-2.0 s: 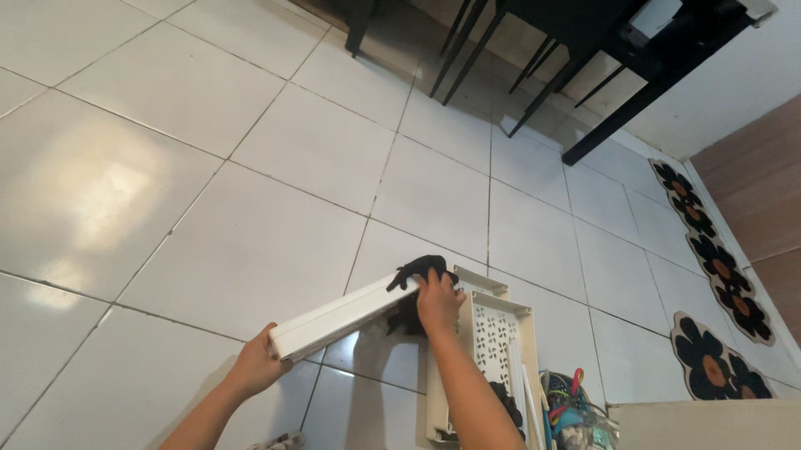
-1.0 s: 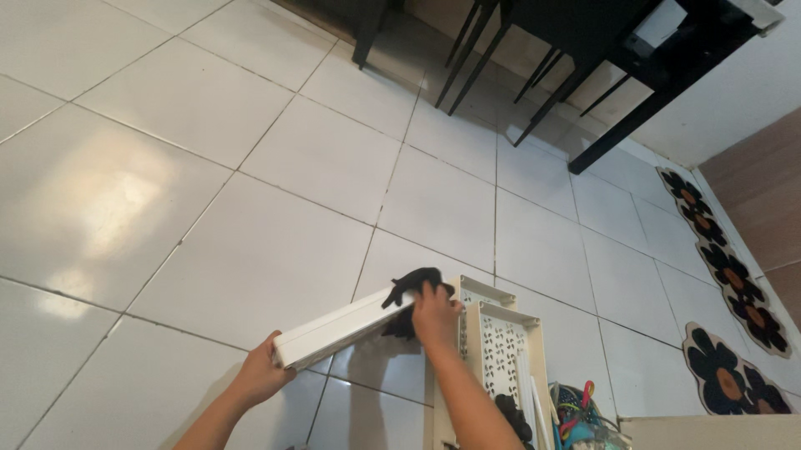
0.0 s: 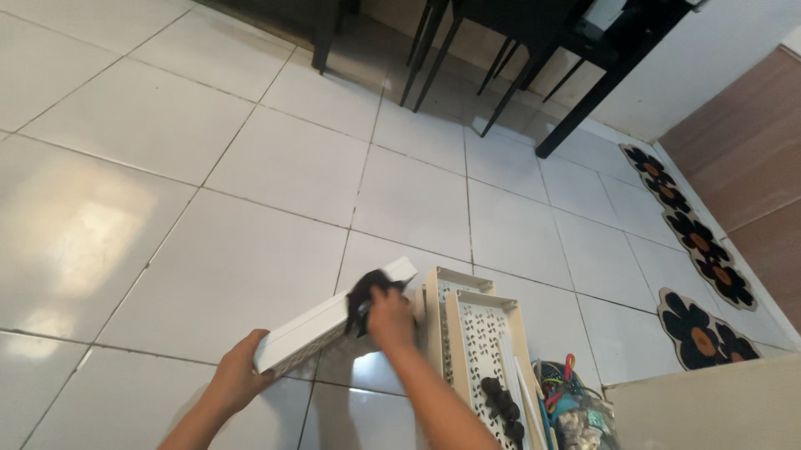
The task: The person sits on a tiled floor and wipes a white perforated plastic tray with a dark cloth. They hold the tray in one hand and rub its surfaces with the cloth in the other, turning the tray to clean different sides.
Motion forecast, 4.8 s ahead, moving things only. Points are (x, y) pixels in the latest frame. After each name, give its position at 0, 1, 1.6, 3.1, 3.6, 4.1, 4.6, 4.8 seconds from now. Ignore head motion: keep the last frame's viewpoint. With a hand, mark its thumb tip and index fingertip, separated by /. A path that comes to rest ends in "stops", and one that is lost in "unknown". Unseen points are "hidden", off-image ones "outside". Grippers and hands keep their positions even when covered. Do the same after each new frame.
white perforated plastic tray: (332, 320) (336, 309) (334, 325) (413, 305) (422, 290) (421, 308) (418, 309) (427, 289)
dark cloth: (368, 297) (316, 326) (405, 296) (467, 274) (364, 312) (472, 270) (447, 300) (375, 328)
left hand: (275, 374)/(269, 337) (271, 372)/(264, 336) (270, 374)/(261, 337) (391, 323)/(371, 286) (397, 313)/(375, 294) (405, 324)/(382, 311) stops
right hand: (368, 308)/(372, 289) (315, 342)/(315, 326) (415, 283)/(417, 266) (473, 262)/(480, 244) (381, 316)/(367, 296) (484, 286)/(478, 270) (432, 310)/(423, 297) (403, 320)/(394, 309)

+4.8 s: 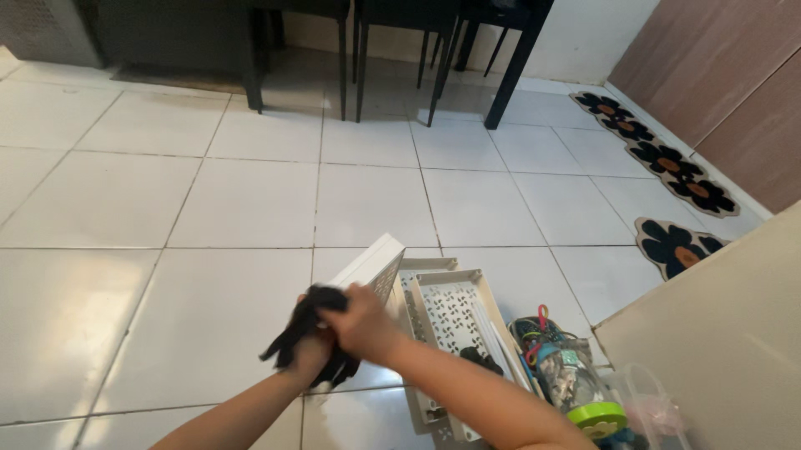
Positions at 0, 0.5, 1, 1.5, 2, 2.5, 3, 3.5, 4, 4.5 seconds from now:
white perforated plastic tray: (363, 283) (360, 312) (358, 304) (356, 300) (354, 301) (355, 279) (357, 285) (350, 300) (305, 313) (282, 350)
dark cloth: (313, 330) (389, 287) (413, 243) (341, 292) (391, 258) (346, 323) (338, 297) (398, 258) (367, 279) (351, 316)
left hand: (346, 315)/(323, 311) (348, 317)/(325, 309) (346, 318)/(321, 311) (343, 316)/(321, 305) (345, 318)/(322, 310) (332, 317)/(315, 304) (330, 320)/(316, 305) (337, 320)/(315, 312) (268, 356)/(252, 338) (248, 403)/(216, 396)
right hand: (339, 315)/(328, 308) (364, 299)/(359, 293) (420, 251)/(421, 246) (347, 290)/(344, 282) (396, 257)/(387, 244) (356, 290)/(344, 280) (340, 306)/(329, 293) (410, 255)/(402, 235) (387, 272)/(369, 257) (360, 297)/(347, 283)

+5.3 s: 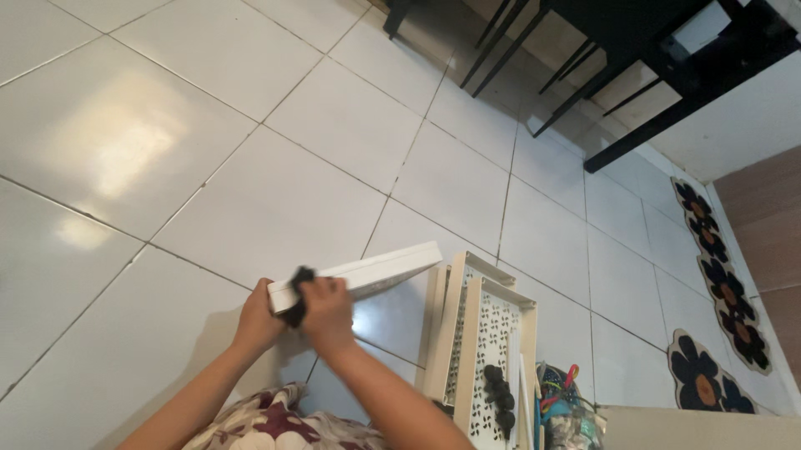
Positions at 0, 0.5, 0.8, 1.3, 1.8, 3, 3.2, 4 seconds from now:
dark cloth: (298, 297) (406, 268) (334, 284) (383, 287) (314, 293) (302, 304) (369, 279) (301, 307)
right hand: (315, 301)/(309, 284) (415, 272)/(411, 255) (339, 291)/(338, 281) (400, 278)/(400, 257) (306, 298)/(307, 283) (311, 292)/(312, 280) (379, 276)/(377, 264) (313, 298)/(311, 289)

